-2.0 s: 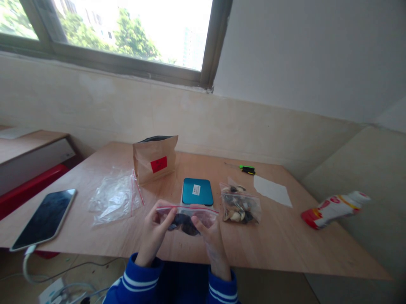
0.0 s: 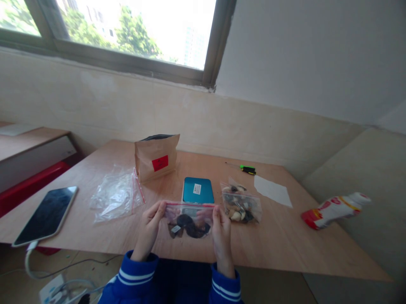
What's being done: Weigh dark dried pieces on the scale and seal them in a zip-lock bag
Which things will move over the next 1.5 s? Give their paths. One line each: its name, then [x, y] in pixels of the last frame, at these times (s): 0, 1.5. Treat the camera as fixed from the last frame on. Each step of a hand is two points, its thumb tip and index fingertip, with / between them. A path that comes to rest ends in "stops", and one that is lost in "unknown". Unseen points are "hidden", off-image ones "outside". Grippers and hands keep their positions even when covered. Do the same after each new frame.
zip-lock bag with dark dried pieces: [188, 223] [252, 208]
left hand: [166, 203]/[169, 215] [145, 198]/[157, 202]
right hand: [215, 205]/[202, 209] [258, 199]/[275, 197]

